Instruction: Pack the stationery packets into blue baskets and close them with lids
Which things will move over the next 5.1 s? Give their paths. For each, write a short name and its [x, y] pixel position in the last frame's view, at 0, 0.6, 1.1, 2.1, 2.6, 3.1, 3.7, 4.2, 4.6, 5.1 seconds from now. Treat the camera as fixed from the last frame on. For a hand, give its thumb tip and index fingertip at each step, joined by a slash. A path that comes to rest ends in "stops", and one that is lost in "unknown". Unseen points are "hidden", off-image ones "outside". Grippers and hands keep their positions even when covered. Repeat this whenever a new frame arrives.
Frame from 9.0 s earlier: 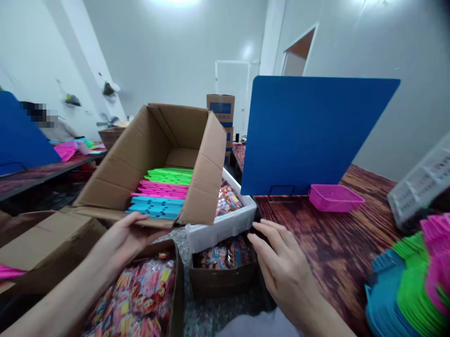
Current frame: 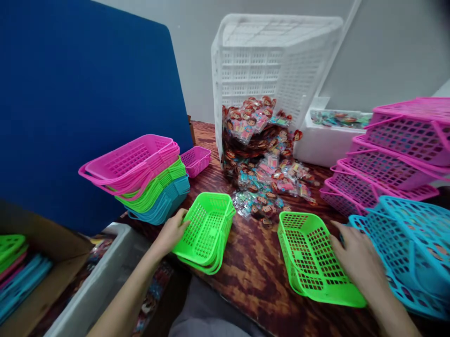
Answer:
small stack of green baskets: [206, 229] [213, 225] [219, 225] [211, 193] [207, 180] stops
single green basket: [316, 257] [317, 256] [317, 256] [317, 256] [330, 230] [323, 218] stops
loose pile of teal stationery packets: [255, 203] [255, 203] [255, 203] [255, 203] [255, 203] [255, 203] [256, 201] [249, 213] [250, 215] [244, 220]
left hand: [190, 221]/[190, 217] [197, 211]/[197, 214] [205, 209]/[201, 215] unknown
right hand: [330, 235]/[327, 223] [233, 226]/[242, 211] [242, 223]/[247, 208] [255, 248]/[247, 227] [306, 234]/[301, 216] [263, 253]/[261, 240] [270, 198]/[278, 195] [254, 218]/[264, 211] [264, 237]/[259, 223] [279, 258]/[269, 255]

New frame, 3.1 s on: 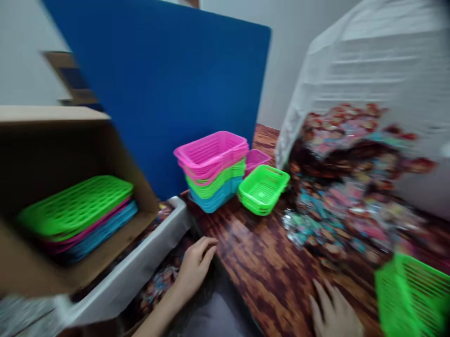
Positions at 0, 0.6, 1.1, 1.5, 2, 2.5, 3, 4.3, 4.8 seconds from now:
loose pile of teal stationery packets: [316, 232] [319, 229] [305, 240] [310, 245] [298, 246] stops
stacked bundle of teal stationery packets: hidden hidden hidden hidden [307, 290] [302, 300] [299, 295] [292, 303] [300, 314]
left hand: [216, 248]/[221, 249] [309, 221]/[296, 204] [300, 245]/[285, 230] [295, 254]/[284, 217] [276, 277]/[297, 258] [288, 271]/[297, 280] [278, 288]/[292, 266] [281, 311]/[280, 262] [275, 312]/[294, 291]
right hand: [315, 299]/[314, 280] [341, 234]/[353, 235] [312, 251]/[327, 247] [326, 282]/[321, 261] [345, 322]/[329, 308] [336, 328]/[323, 318] [327, 325]/[330, 308] outside/[301, 286] outside/[307, 292]

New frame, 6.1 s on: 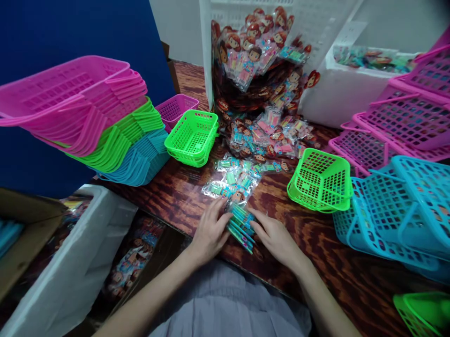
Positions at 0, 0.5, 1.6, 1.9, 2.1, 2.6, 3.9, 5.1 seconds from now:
stacked bundle of teal stationery packets: [241, 227] [244, 223] [238, 237] [235, 237] [235, 234] [236, 230] stops
left hand: [225, 226]/[234, 216] [231, 227]/[230, 215] [221, 235]/[228, 236] [219, 236]/[224, 238] [219, 235]/[225, 235] [221, 232]/[228, 230] stops
right hand: [253, 221]/[245, 209] [255, 217]/[248, 210] [245, 238]/[242, 219] [246, 228]/[239, 221] [252, 226]/[242, 207] [247, 226]/[240, 218] [250, 226]/[244, 215] [252, 227]/[243, 216]

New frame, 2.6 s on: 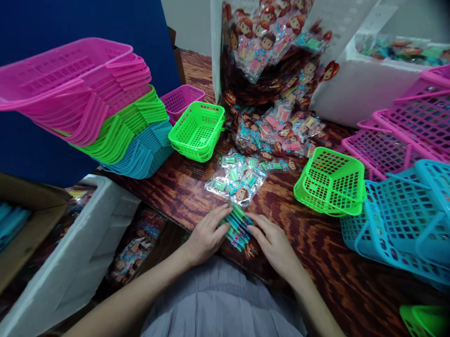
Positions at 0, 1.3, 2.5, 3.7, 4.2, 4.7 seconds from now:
stacked bundle of teal stationery packets: [238, 228] [238, 229] [240, 228] [234, 236] [239, 239] [235, 237]
left hand: [223, 229]/[230, 228] [223, 230]/[230, 227] [225, 228]/[233, 227] [216, 231]/[233, 215] [223, 240]/[240, 225] [214, 238]/[235, 224]
right hand: [250, 226]/[243, 216] [254, 225]/[247, 213] [255, 226]/[247, 215] [249, 237]/[237, 225] [224, 189]/[219, 178] [235, 190]/[232, 188]

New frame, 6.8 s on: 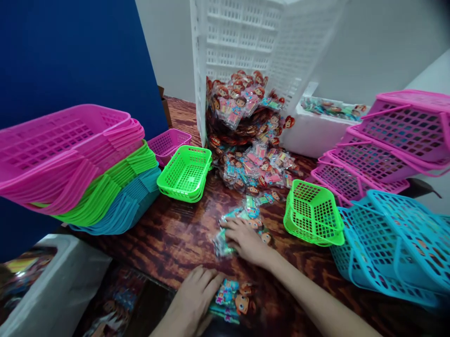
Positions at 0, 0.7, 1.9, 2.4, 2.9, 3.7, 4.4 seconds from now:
loose pile of teal stationery packets: [240, 229] [266, 242] [256, 257] [250, 260] stops
stacked bundle of teal stationery packets: [229, 300] [223, 302] [191, 263] [192, 261] [192, 261] [192, 262] [257, 332]
small bunch of teal stationery packets: hidden hidden hidden [270, 243] [278, 255] [288, 281] [290, 297]
left hand: [203, 313]/[226, 278] [197, 310]/[220, 282] [184, 273]/[185, 254] [184, 273]/[185, 254] [182, 273]/[184, 254] [184, 273]/[185, 253] [234, 334]/[257, 313]
right hand: [229, 244]/[226, 245] [277, 268]/[258, 264] [270, 242]/[267, 239] [274, 243]/[265, 239] [282, 266]/[271, 251] [300, 300]/[294, 260] [312, 315]/[293, 288]

